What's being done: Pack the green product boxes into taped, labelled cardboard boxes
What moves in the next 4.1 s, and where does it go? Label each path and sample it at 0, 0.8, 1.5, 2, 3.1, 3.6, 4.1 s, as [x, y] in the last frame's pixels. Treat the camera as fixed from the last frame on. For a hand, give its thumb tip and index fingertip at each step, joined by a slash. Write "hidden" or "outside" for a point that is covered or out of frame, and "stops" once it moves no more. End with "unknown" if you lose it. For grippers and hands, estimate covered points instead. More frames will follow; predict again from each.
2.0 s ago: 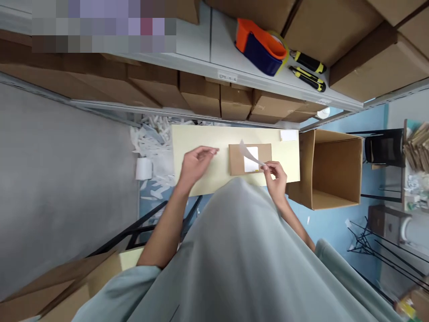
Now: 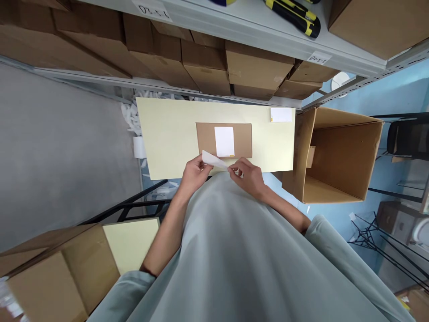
white shipping label: [214, 161] [224, 142] [224, 141] [225, 141] [225, 142] [227, 143] [228, 145]
left hand: [215, 163]/[216, 161] [214, 146]/[216, 148] [213, 143]/[216, 148] [214, 142]/[216, 140] [224, 151]/[224, 134] [225, 147]/[218, 131] [206, 154]/[200, 143]
right hand: [230, 168]/[229, 172] [234, 143]/[233, 148] [235, 141]/[234, 147] [234, 141]/[235, 143] [226, 149]/[223, 134] [233, 144]/[236, 131] [251, 156]/[251, 152]

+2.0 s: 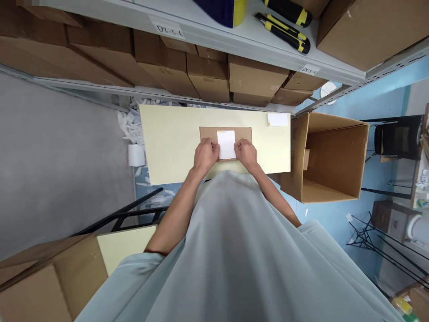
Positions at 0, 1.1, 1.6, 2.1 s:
left hand: [217, 145]/[217, 144] [225, 154]/[225, 138] [227, 149]/[219, 135] [209, 156]/[202, 147]
right hand: [235, 144]/[235, 146] [227, 152]/[224, 138] [234, 147]/[237, 134] [252, 157]/[251, 154]

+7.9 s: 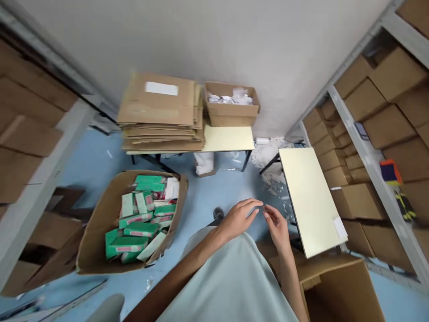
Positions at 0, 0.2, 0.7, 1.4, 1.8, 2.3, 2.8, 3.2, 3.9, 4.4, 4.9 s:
green and pink product box: [129, 243] [129, 243] [129, 243] [129, 243] [129, 243] [129, 243] [129, 243] [129, 250] [127, 244] [48, 234] [195, 172]
left hand: [257, 210]/[266, 206] [218, 178]/[227, 174] [157, 167]/[163, 163] [98, 208]/[107, 203] [14, 281]/[28, 271] [98, 256]/[94, 255] [130, 251]/[128, 254] [130, 257]/[132, 254] [105, 271]/[112, 266] outside [132, 149]/[158, 156]
right hand: [265, 213]/[263, 208] [235, 182]/[236, 179] [177, 153]/[176, 154] [118, 201]/[110, 203] [59, 260]/[56, 260] [89, 247]/[83, 248] [113, 248]/[103, 247] [108, 259]/[107, 255] [90, 252]/[87, 247] outside [204, 189]/[210, 185]

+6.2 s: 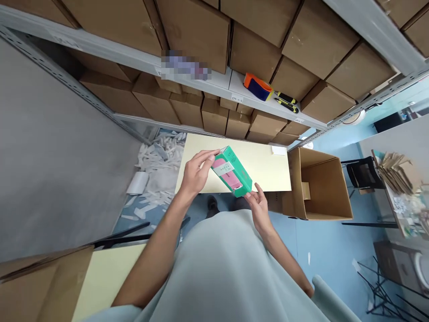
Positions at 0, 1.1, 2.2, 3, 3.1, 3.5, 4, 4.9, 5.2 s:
green and pink product box: [232, 172] [236, 159] [233, 160] [231, 159] [230, 159] [230, 158] [228, 160] [229, 162] [226, 163]
left hand: [215, 156]/[221, 154] [217, 154]/[219, 158] [228, 178]/[222, 166] [225, 178]/[221, 167] [221, 178]/[221, 169] [224, 176]/[217, 161] [218, 175]/[221, 165] [221, 178]/[218, 167] [217, 180]/[216, 172]
right hand: [247, 194]/[251, 183] [239, 161]/[250, 144] [240, 145]/[245, 142] [244, 137]/[243, 136] [246, 138]/[242, 133] [232, 138]/[234, 138] [241, 141]/[236, 138] [233, 142]/[234, 140] [236, 145]/[236, 143]

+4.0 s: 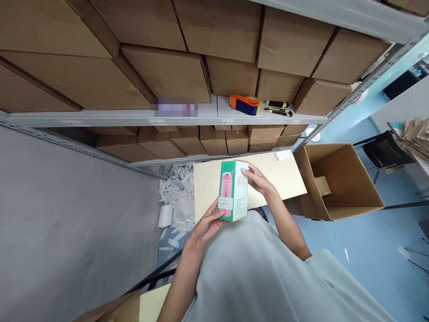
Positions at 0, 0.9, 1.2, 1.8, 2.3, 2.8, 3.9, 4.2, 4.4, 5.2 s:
green and pink product box: [233, 191] [235, 189] [234, 191] [234, 189] [225, 201] [237, 179] [222, 191] [208, 183] [205, 181] [209, 176]
left hand: [228, 209]/[230, 193] [231, 209]/[227, 195] [229, 211]/[227, 201] [216, 198]/[223, 201] [209, 178]/[221, 181] [213, 191]/[218, 189] [208, 201]/[204, 201] [205, 194]/[199, 197] [203, 190]/[197, 193] [190, 255]/[183, 253]
right hand: [240, 170]/[236, 164] [233, 172]/[235, 166] [238, 173]/[238, 168] [232, 187]/[239, 175] [230, 225]/[225, 228] [245, 179]/[251, 171] [230, 177]/[230, 179] [207, 168]/[208, 167] [203, 168]/[204, 166] [199, 226]/[202, 222]

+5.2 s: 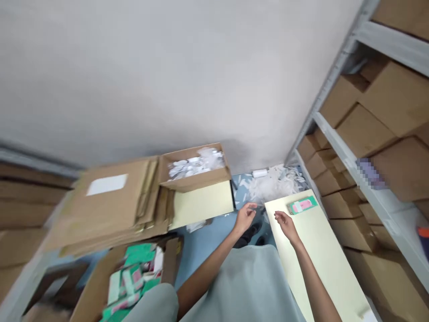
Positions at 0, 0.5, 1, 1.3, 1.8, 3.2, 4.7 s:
foldable cardboard box with white label: [99, 202] [99, 202] [93, 209] [77, 215] [28, 229] [324, 302] [338, 285]
left hand: [256, 212]/[257, 206] [152, 242]/[155, 232] [90, 240]/[99, 243] [67, 245]/[87, 247] outside/[5, 258] [295, 266]/[296, 247] [315, 254]/[316, 249]
right hand: [276, 214]/[274, 214] [182, 231]/[189, 227] [122, 218]/[130, 216] [90, 222]/[117, 219] [53, 242]/[88, 239] outside outside

